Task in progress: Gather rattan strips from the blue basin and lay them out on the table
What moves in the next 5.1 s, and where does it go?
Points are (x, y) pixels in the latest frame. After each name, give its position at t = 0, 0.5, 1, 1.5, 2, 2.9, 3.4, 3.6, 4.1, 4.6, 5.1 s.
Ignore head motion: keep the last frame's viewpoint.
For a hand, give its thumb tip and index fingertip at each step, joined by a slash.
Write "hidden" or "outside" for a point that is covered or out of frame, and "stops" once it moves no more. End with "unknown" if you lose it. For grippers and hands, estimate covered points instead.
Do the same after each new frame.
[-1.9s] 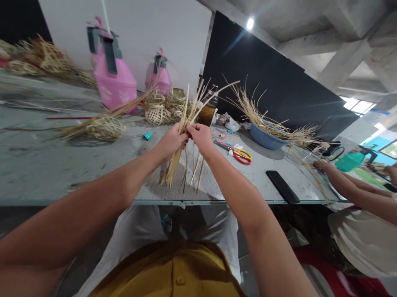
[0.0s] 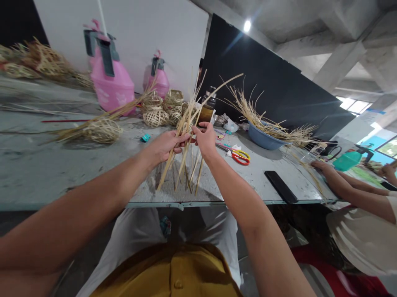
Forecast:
bundle of rattan strips: (177, 140) (177, 138) (176, 137) (168, 131) (168, 133) (169, 136) stops
thin rattan strip: hidden hidden (201, 112) (220, 130) (214, 152) (205, 162) (206, 163) (206, 164) (204, 162) stops
left hand: (194, 138)/(187, 137) (193, 137)/(186, 136) (192, 136)/(185, 134) (178, 128)/(177, 128) unknown
right hand: (192, 127)/(196, 126) (186, 126)/(187, 131) (191, 123)/(191, 127) (215, 130)/(218, 134) (213, 151)/(215, 156) (203, 155)/(206, 160) (205, 159)/(207, 162) (206, 158)/(207, 163) (205, 160)/(207, 159) stops

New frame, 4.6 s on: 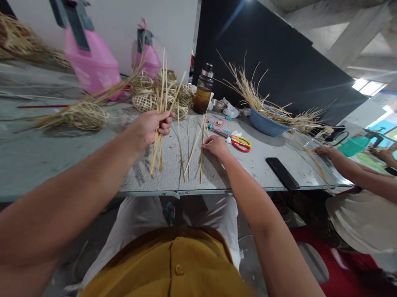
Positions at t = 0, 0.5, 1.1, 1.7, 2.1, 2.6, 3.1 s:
bundle of rattan strips: (160, 122) (160, 122) (160, 122) (168, 123) (169, 122) (170, 118) (167, 121)
long straight rattan strip: hidden hidden hidden hidden hidden (207, 81) (238, 107)
left hand: (169, 116)/(171, 114) (169, 117)/(171, 114) (170, 116)/(171, 115) (178, 121)/(179, 118) (183, 121)/(181, 120) (185, 122)/(182, 122) (179, 121)/(178, 121)
right hand: (203, 148)/(205, 147) (204, 148)/(202, 146) (203, 147)/(202, 145) (195, 127)/(195, 132) (183, 110)/(183, 111) (190, 105)/(192, 106) (233, 108)/(235, 109)

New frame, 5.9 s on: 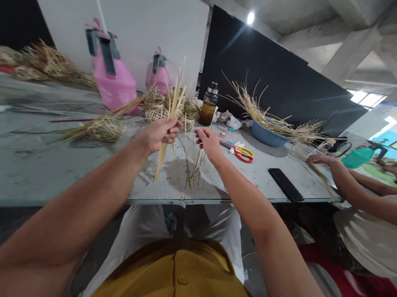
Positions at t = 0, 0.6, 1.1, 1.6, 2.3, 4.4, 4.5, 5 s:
bundle of rattan strips: (170, 125) (104, 145) (113, 149) (115, 147) (119, 144) stops
red and yellow scissors: (239, 152) (239, 152) (239, 152) (239, 152) (234, 149) (223, 124) (222, 124) (226, 126)
left hand: (177, 121)/(180, 128) (113, 143)/(111, 156) (136, 147)/(121, 151) (172, 136)/(161, 139) (204, 160)/(204, 154) (203, 164)/(202, 156) stops
right hand: (196, 132)/(194, 134) (227, 145)/(227, 149) (224, 151)/(222, 153) (229, 149)/(225, 151) (238, 151)/(236, 150) (216, 126)/(222, 127) (215, 127)/(221, 129) (221, 130)/(223, 131)

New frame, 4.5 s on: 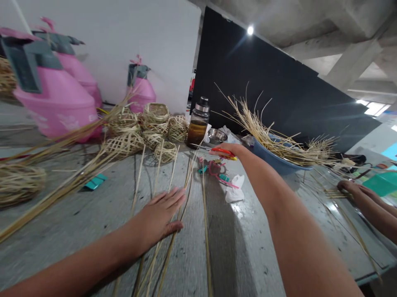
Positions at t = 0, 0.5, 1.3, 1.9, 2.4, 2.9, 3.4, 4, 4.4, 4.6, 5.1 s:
red and yellow scissors: (217, 151) (222, 154) (237, 171) (248, 184) stops
small woven rattan ball: (165, 152) (165, 152) (165, 152) (166, 153) (170, 142) (169, 146) stops
curved rattan strip: (153, 225) (153, 225) (153, 225) (153, 225) (153, 225) (153, 225) (153, 225) (143, 221) (141, 221) (141, 218) (142, 216)
left hand: (186, 223)/(189, 200) (184, 221)/(186, 197) (156, 182)/(158, 179) (164, 198)/(166, 196) (163, 199)/(165, 196) (157, 190)/(158, 190) (160, 206)/(146, 213) (154, 204)/(149, 209) (149, 198)/(147, 200) (144, 200)/(141, 201) (146, 204)/(142, 207)
right hand: (208, 155)/(216, 157) (216, 158)/(219, 157) (236, 178)/(235, 173) (178, 158)/(175, 148) (177, 148)/(176, 145) (197, 165)/(193, 165) (193, 189)/(188, 192) (157, 231)/(150, 229) (138, 263)/(133, 238) (131, 270)/(130, 240) (133, 257)/(133, 232)

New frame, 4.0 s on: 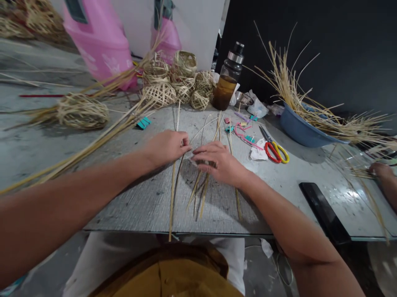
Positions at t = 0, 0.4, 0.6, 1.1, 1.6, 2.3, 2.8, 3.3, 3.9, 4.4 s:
curved rattan strip: (182, 158) (181, 158) (181, 156) (182, 154) (178, 160) (186, 146) (189, 140) stops
left hand: (189, 148)/(186, 151) (186, 141)/(183, 144) (182, 142)/(179, 144) (184, 146)/(181, 148) (195, 148)/(191, 151) (198, 163)/(200, 165) (198, 169)/(202, 171) (199, 168)/(200, 172) (200, 168)/(204, 171) (200, 168)/(200, 170)
right hand: (195, 166)/(190, 164) (184, 183)/(177, 168) (180, 185)/(174, 169) (182, 176)/(177, 163) (222, 147)/(220, 148) (217, 158)/(215, 158) (215, 159)/(212, 160) (217, 162)/(214, 164) (214, 163)/(214, 163) (214, 163)/(211, 161)

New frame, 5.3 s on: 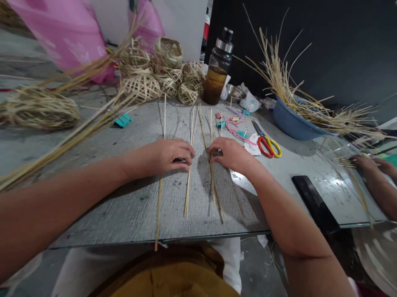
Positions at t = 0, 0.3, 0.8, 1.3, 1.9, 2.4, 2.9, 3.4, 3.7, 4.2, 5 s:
thin rattan strip: (210, 165) (209, 166) (206, 168) (205, 168) stops
left hand: (190, 167)/(187, 169) (190, 168)/(188, 169) (190, 167)/(199, 163) (190, 167)/(198, 164) (190, 164)/(197, 164) (193, 177)/(201, 168) stops
right hand: (212, 161)/(209, 159) (210, 166)/(207, 160) (209, 174)/(205, 160) (210, 181)/(202, 161) (205, 185)/(199, 156) (209, 182)/(201, 157) (212, 180)/(204, 161) (205, 162)/(198, 159) (209, 160)/(207, 164) (219, 161)/(214, 152) (204, 154)/(194, 155)

